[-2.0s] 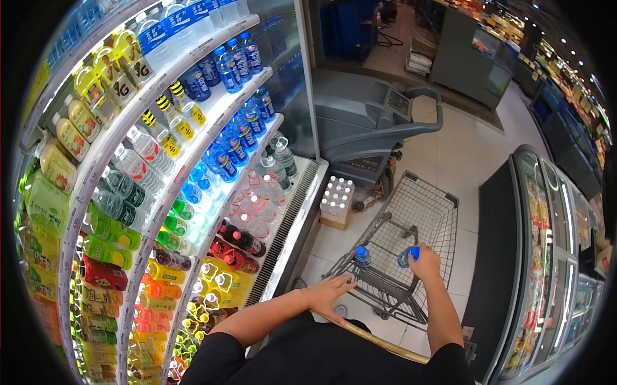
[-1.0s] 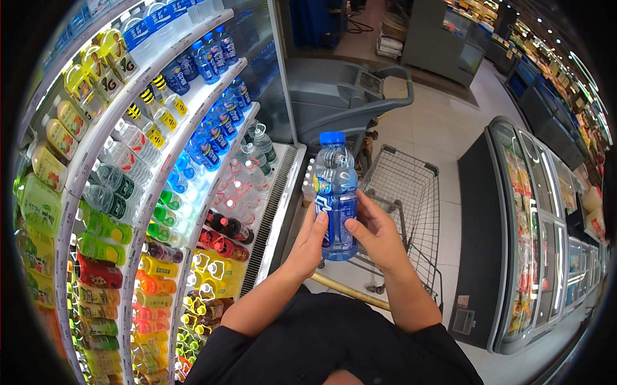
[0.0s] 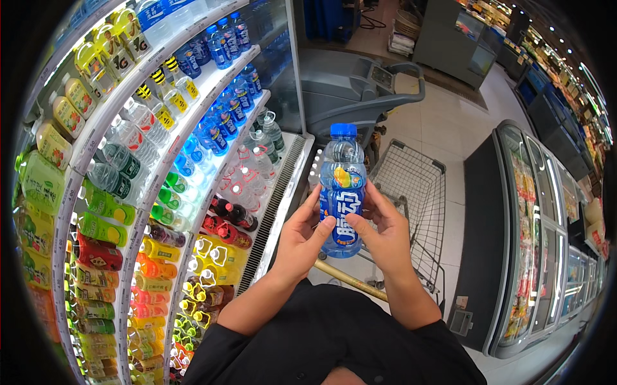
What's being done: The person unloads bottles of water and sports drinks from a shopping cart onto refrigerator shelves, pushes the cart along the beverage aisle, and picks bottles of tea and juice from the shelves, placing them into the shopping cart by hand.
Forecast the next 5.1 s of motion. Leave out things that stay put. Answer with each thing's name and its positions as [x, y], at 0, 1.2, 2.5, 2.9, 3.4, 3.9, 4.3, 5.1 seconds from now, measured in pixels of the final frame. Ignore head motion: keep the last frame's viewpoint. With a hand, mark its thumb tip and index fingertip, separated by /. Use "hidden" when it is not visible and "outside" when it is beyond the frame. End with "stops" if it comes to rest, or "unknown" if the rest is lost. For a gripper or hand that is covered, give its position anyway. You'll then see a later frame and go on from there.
blue Mizone sports drink bottle: [341, 191] [346, 193] [336, 202] [339, 204] [347, 197] [345, 200] stops
left hand: [333, 219]/[321, 184] [341, 224]/[325, 186] [333, 227]/[322, 187] [333, 229]/[323, 187] [330, 220]/[320, 187] [335, 221]/[337, 194] [316, 211]/[341, 191] [331, 216]/[335, 187]
right hand: [348, 220]/[364, 179] [360, 215]/[370, 182] [354, 221]/[354, 192] [356, 221]/[358, 190] [339, 236]/[363, 193] [339, 241]/[364, 194] [331, 250]/[370, 200] [347, 239]/[370, 195]

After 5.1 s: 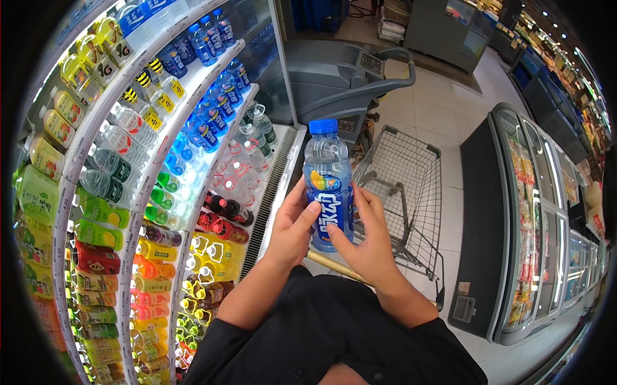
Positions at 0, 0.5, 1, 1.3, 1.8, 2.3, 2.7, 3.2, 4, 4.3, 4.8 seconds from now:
blue Mizone sports drink bottle: [328, 186] [333, 185] [323, 188] [323, 187] [320, 188] [297, 183] [266, 150] [224, 93] [190, 62] [184, 65] [182, 65]
left hand: [316, 204]/[321, 174] [335, 204]/[317, 169] [333, 211]/[309, 173] [331, 209]/[310, 172] [328, 209]/[307, 176] [307, 204]/[286, 177] [280, 172]/[258, 152] [237, 109]/[218, 98] [210, 77]/[185, 74] [209, 74]/[183, 75] [213, 71]/[183, 70]
right hand: [336, 228]/[357, 181] [330, 230]/[356, 180] [322, 228]/[348, 180] [320, 229]/[349, 182] [317, 230]/[347, 183] [303, 223]/[322, 175] [277, 190]/[290, 147] [233, 119]/[244, 93] [195, 81]/[204, 61] [187, 82]/[197, 65] [187, 85]/[195, 65]

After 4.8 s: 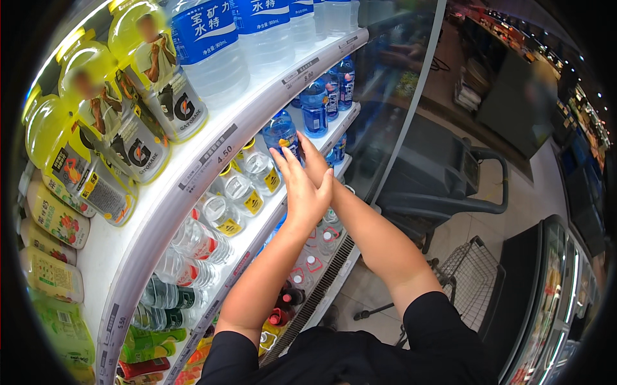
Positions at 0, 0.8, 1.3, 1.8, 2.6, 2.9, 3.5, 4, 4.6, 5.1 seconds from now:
blue Mizone sports drink bottle: hidden hidden [427, 306] [416, 302] [419, 308] [456, 309] [504, 327] [483, 300] [488, 311] [492, 316]
left hand: [332, 172]/[283, 148] [361, 249]/[343, 221] [415, 350]/[423, 329] [408, 381]/[422, 347] [417, 376]/[426, 349] [427, 351]/[435, 332] [490, 343]/[501, 314] [482, 318]/[485, 290] [481, 336]/[488, 301] [486, 340]/[492, 306]
right hand: [280, 165]/[295, 132] [364, 201]/[367, 185] [447, 312]/[448, 310] [416, 312]/[421, 305] [423, 314]/[426, 308] [461, 317]/[465, 307] [533, 318]/[543, 296] [480, 334]/[496, 305] [483, 343]/[498, 316] [484, 347]/[501, 321]

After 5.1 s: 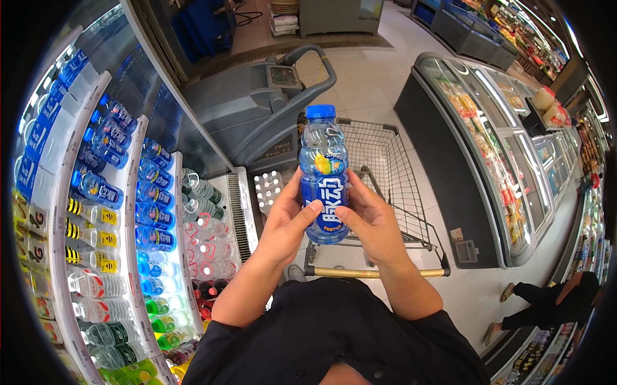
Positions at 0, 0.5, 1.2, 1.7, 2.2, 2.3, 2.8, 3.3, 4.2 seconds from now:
blue Mizone sports drink bottle: [324, 175] [328, 178] [331, 179] [337, 185] [342, 184] [344, 185] [353, 190] [366, 204] [358, 194]
left hand: [321, 204]/[311, 167] [322, 206]/[312, 169] [341, 217]/[313, 177] [329, 215]/[319, 177] [335, 212]/[323, 175] [337, 213]/[325, 175] [346, 218]/[335, 179] [350, 223]/[348, 188] [353, 217]/[342, 182]
right hand: [337, 212]/[345, 170] [341, 215]/[349, 173] [340, 208]/[351, 171] [343, 204]/[347, 173] [350, 206]/[355, 172] [351, 207]/[356, 174] [359, 211]/[364, 178] [379, 223]/[373, 194] [367, 216]/[376, 181]

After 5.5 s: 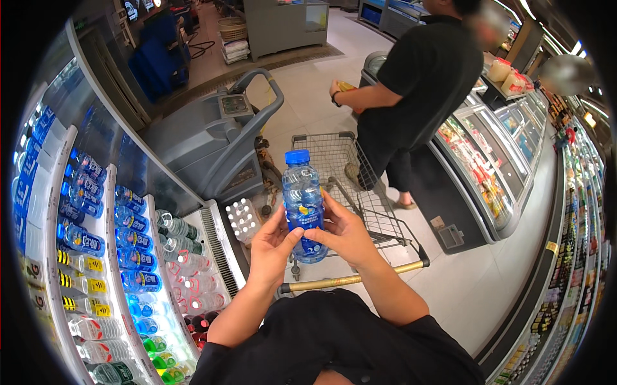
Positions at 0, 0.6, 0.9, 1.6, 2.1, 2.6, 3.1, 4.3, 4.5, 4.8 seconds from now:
blue Mizone sports drink bottle: [304, 206] [286, 215] [270, 223] [217, 242] [155, 224] [98, 214] [78, 209] [79, 217] stops
left hand: [301, 231]/[287, 202] [290, 239]/[273, 212] [281, 245]/[261, 221] [244, 257]/[212, 243] [187, 240]/[161, 229] [123, 224]/[105, 224] [108, 218]/[87, 222] [111, 220]/[89, 229] stops
right hand: [308, 235]/[316, 188] [296, 241]/[299, 195] [288, 243]/[281, 199] [244, 250]/[224, 221] [186, 232]/[171, 206] [115, 227]/[106, 205] [92, 217]/[88, 199] [91, 228]/[91, 205] [91, 228]/[92, 206] [97, 226]/[91, 209]

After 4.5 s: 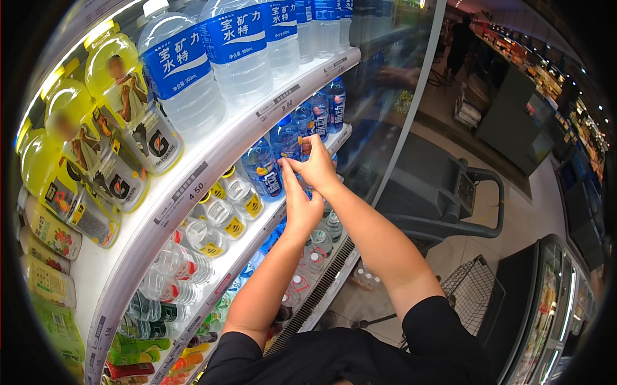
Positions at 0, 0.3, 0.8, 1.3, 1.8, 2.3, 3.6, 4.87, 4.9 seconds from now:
wire shopping cart with yellow handle: [469, 302] [469, 302] [469, 302] [472, 331] [473, 345] [464, 359] outside outside outside
left hand: [316, 187]/[281, 161] [318, 190]/[284, 163] [335, 216]/[310, 185] [391, 336]/[401, 327] [390, 380]/[410, 365] [391, 374]/[390, 373] outside outside outside
right hand: [282, 161]/[304, 142] [289, 164]/[299, 142] [329, 184]/[334, 168] [437, 334]/[439, 334] outside outside outside outside outside

